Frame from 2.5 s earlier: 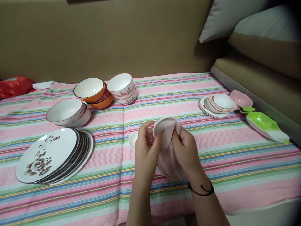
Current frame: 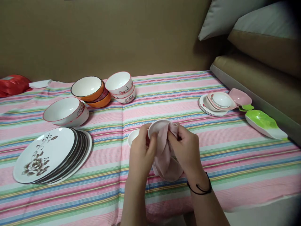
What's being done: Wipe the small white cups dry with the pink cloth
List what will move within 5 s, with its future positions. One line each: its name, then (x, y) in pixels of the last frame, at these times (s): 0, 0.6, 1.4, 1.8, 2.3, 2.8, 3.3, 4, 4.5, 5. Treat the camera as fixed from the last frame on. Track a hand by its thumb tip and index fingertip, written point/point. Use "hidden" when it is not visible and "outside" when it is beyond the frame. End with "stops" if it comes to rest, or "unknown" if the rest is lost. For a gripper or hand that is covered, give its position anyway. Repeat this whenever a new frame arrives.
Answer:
left hand: (155, 133)/(157, 128) (155, 133)/(158, 135) (159, 132)/(163, 132) (157, 130)/(156, 124) (156, 130)/(158, 127) (155, 130)/(158, 125) (155, 129)/(156, 126) (154, 130)/(155, 126) (152, 130)/(155, 126) (156, 130)/(159, 136)
right hand: (169, 129)/(174, 139) (171, 127)/(170, 136) (169, 129)/(174, 140) (172, 127)/(176, 140) (171, 129)/(170, 135) (168, 129)/(172, 139) (173, 129)/(173, 138) (170, 129)/(171, 137) (169, 129)/(172, 142) (167, 130)/(167, 134)

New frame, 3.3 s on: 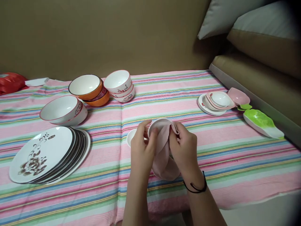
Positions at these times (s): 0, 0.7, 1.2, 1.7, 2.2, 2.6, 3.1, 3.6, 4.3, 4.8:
small white cup: (160, 128) (161, 127) (158, 130) (159, 129) (165, 128) (158, 127) (160, 127) (166, 131) (176, 136) (172, 133)
pink cloth: (164, 152) (164, 152) (163, 152) (166, 154) (167, 160) (164, 153) (165, 148) (172, 153) (172, 157) (169, 156)
left hand: (155, 128)/(155, 125) (153, 129)/(154, 125) (151, 129)/(154, 125) (155, 129)/(158, 135) (160, 130)/(164, 123) (150, 127)/(155, 123) (157, 128)/(159, 121) (166, 132)/(163, 120) (161, 130)/(160, 142) (163, 129)/(160, 123)
right hand: (172, 128)/(172, 137) (169, 128)/(171, 136) (168, 128)/(172, 141) (166, 129)/(166, 133) (161, 130)/(166, 127) (166, 127)/(163, 123) (163, 130)/(168, 119) (171, 124)/(170, 123) (180, 128)/(175, 126) (175, 122)/(174, 124)

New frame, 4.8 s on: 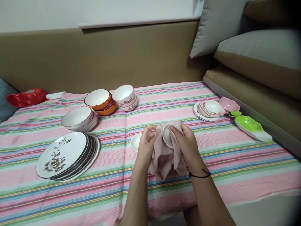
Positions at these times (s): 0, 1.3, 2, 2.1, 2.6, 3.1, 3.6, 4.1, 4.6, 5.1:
small white cup: (169, 136) (163, 136) (160, 140) (160, 141) (161, 139) (160, 137) (160, 140) (160, 138) (161, 140) (163, 140)
left hand: (161, 131)/(159, 128) (161, 131)/(163, 130) (155, 136)/(162, 129) (155, 135)/(161, 130) (156, 132)/(159, 127) (157, 132)/(156, 124) (157, 133)/(160, 128) (156, 129)/(162, 129) (158, 134)/(155, 127) (159, 131)/(163, 132)
right hand: (171, 126)/(170, 128) (167, 128)/(166, 128) (165, 132)/(158, 131) (164, 132)/(162, 136) (164, 130)/(163, 126) (164, 131)/(163, 134) (166, 132)/(161, 133) (166, 129)/(162, 130) (165, 128)/(162, 125) (165, 128)/(165, 128)

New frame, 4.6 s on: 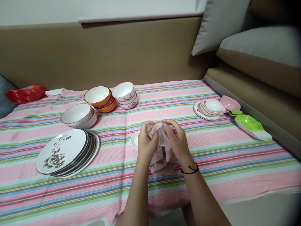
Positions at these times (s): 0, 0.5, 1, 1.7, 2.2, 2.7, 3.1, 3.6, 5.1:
small white cup: (161, 137) (162, 138) (159, 140) (158, 140) (155, 136) (158, 134) (153, 131) (161, 133) (221, 100)
pink cloth: (163, 151) (163, 153) (162, 155) (163, 155) (160, 149) (161, 147) (158, 147) (165, 148) (168, 149)
left hand: (158, 132)/(155, 125) (158, 128)/(163, 129) (154, 130)/(157, 130) (155, 128)/(155, 135) (150, 127)/(150, 124) (154, 126)/(156, 127) (146, 124)/(149, 133) (152, 125)/(157, 128) (167, 126)/(167, 129)
right hand: (165, 126)/(163, 123) (165, 126)/(165, 126) (160, 129)/(165, 140) (160, 129)/(165, 139) (160, 130)/(160, 132) (163, 126)/(171, 137) (155, 132)/(157, 130) (176, 122)/(174, 125) (224, 102)/(225, 103)

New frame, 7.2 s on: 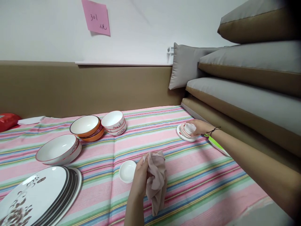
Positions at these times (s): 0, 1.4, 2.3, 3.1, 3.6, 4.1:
small white cup: (190, 129) (187, 134) stops
pink cloth: (156, 180) (155, 175) (168, 198) (152, 206) (148, 192) (149, 193)
left hand: (152, 153)/(155, 155) (133, 157)/(133, 169) (146, 162)/(149, 159) (143, 159)/(146, 156) (140, 158)/(141, 158) (125, 161)/(143, 173)
right hand: (194, 134)/(186, 124) (170, 152)/(169, 154) unknown

